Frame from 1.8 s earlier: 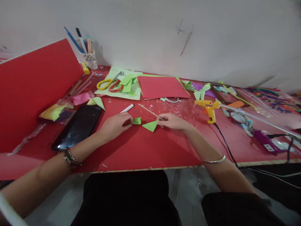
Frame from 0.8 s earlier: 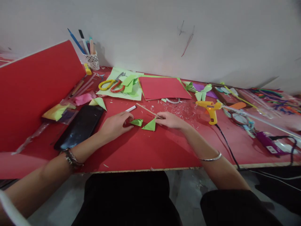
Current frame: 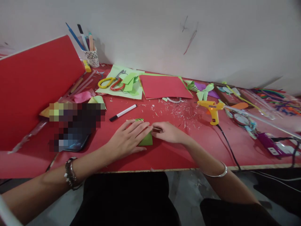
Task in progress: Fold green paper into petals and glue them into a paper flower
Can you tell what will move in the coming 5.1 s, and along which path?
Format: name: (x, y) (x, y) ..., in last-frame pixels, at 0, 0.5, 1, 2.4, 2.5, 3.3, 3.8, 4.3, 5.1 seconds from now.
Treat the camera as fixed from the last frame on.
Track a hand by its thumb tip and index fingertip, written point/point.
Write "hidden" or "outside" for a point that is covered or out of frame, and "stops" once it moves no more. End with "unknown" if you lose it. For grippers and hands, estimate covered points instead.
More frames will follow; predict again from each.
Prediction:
left hand: (147, 147)/(153, 128) (143, 141)/(151, 130) (143, 141)/(146, 136) (141, 141)/(145, 141) (142, 141)/(145, 141) (143, 141)/(145, 139) (145, 140)/(144, 141) (145, 140)/(144, 142) (143, 139)/(142, 143)
right hand: (152, 133)/(153, 134) (153, 134)/(152, 134) (156, 141)/(152, 141) (148, 144)/(148, 144) (148, 144)/(148, 143) (149, 143)/(149, 141) (150, 141)/(151, 142) (150, 142)/(148, 143) (148, 138)/(147, 141)

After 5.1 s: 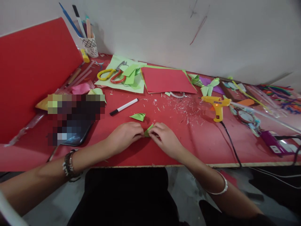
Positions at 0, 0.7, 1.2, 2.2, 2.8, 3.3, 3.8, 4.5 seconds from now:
left hand: (144, 135)/(143, 138) (145, 134)/(142, 136) (144, 134)/(142, 134) (146, 134)/(144, 134) (146, 132)/(142, 132) (141, 132)/(138, 137) (141, 130)/(138, 133) (145, 135)/(131, 147)
right hand: (150, 133)/(149, 136) (149, 136)/(147, 138) (150, 134)/(148, 136) (150, 132)/(149, 134) (149, 132)/(148, 133) (149, 133)/(147, 133) (148, 132)/(149, 138) (145, 138)/(147, 139)

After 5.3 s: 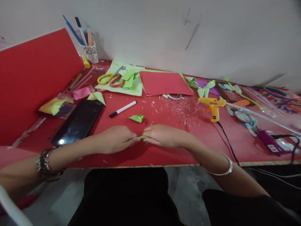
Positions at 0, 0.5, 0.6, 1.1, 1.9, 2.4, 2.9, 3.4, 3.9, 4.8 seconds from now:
green paper petal: (142, 137) (143, 134) (143, 134) (142, 134) (142, 135) (142, 132) (141, 129) (145, 123) (147, 126) (143, 123)
left hand: (140, 139)/(129, 147) (142, 136)/(131, 146) (140, 135)/(134, 140) (136, 135)/(130, 137) (133, 132)/(130, 136) (142, 133)/(128, 146) (140, 130)/(130, 144) (144, 121)/(135, 136) (138, 122)/(134, 127) (145, 125)/(130, 132)
right hand: (143, 142)/(145, 143) (149, 132)/(148, 135) (147, 135)/(149, 138) (144, 137)/(149, 140) (142, 139)/(147, 142) (148, 129)/(148, 132) (146, 123)/(139, 121) (149, 116)/(140, 112) (148, 131)/(160, 140) (150, 120)/(149, 123)

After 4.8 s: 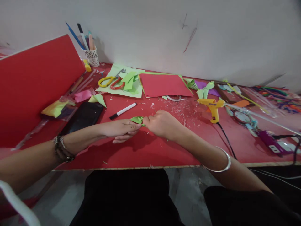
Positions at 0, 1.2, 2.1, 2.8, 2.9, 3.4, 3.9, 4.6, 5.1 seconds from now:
thin wooden stick: hidden (147, 118) (145, 109) (143, 98) (147, 94) (153, 102) stops
green paper petal: (143, 124) (141, 120) (139, 111) (155, 118) (155, 118) (155, 117) (156, 119) (148, 124) (147, 122)
left hand: (144, 126)/(130, 133) (139, 124)/(126, 131) (128, 107)/(125, 113) (138, 108)/(139, 106) (139, 111)/(139, 107) (138, 114)/(139, 109) (140, 116)/(142, 111) (149, 127)/(145, 126) (147, 124)/(148, 118)
right hand: (150, 122)/(149, 124) (149, 115)/(147, 115) (158, 111)/(156, 114) (156, 109)/(154, 111) (160, 107)/(156, 109) (159, 116)/(151, 113) (155, 116)/(152, 116) (149, 121)/(147, 119) (151, 118)/(148, 117)

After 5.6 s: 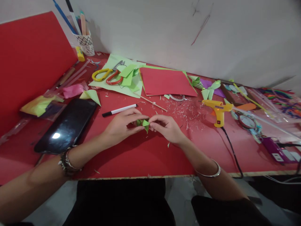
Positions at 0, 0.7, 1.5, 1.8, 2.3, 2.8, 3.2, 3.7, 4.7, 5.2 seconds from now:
green paper petal: (140, 122) (142, 125) (145, 127) (145, 127) (143, 116) (141, 126) (137, 122) (138, 128) (143, 131) (140, 126)
green paper petal: (146, 125) (145, 125) (149, 123) (148, 121) (148, 118) (143, 123) (147, 121) (153, 117) (148, 123) (147, 123)
left hand: (145, 127)/(149, 119) (147, 132)/(149, 116) (144, 128)/(148, 112) (146, 127)/(152, 113) (140, 117)/(143, 115) (143, 124)/(140, 124) (142, 125)/(142, 117) (132, 127)/(137, 121) (142, 128)/(144, 128) (141, 128)/(145, 120)
right hand: (149, 124)/(149, 126) (148, 129)/(148, 130) (154, 125)/(155, 126) (154, 124)/(154, 124) (148, 126)/(152, 127) (142, 134)/(142, 117) (147, 125)/(145, 121) (153, 118)/(152, 116) (149, 123)/(151, 123) (150, 124)/(151, 123)

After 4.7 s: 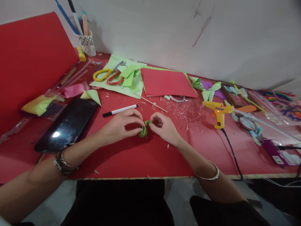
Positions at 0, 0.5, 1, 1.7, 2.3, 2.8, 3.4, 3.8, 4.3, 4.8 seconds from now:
green paper petal: (143, 132) (140, 127) (136, 133) (136, 133) (136, 133) (136, 133) (136, 132) (134, 133) (141, 125) (147, 117)
green paper petal: (148, 123) (147, 124) (146, 122) (139, 112) (140, 115) (140, 118) (139, 118) (139, 117) (139, 115) (140, 123)
left hand: (142, 128)/(144, 128) (141, 128)/(145, 121) (141, 126)/(147, 117) (135, 112)/(135, 114) (137, 116)/(136, 117) (138, 118)/(136, 117) (138, 119)/(135, 119) (138, 118)/(135, 117) (135, 115)/(135, 115) (139, 122)/(138, 123)
right hand: (149, 124)/(151, 123) (150, 125)/(151, 123) (151, 123)/(151, 120) (152, 119)/(150, 116) (137, 139)/(135, 124) (145, 130)/(141, 123) (137, 137)/(136, 131) (137, 138)/(135, 131) (146, 126)/(145, 123) (152, 125)/(147, 124)

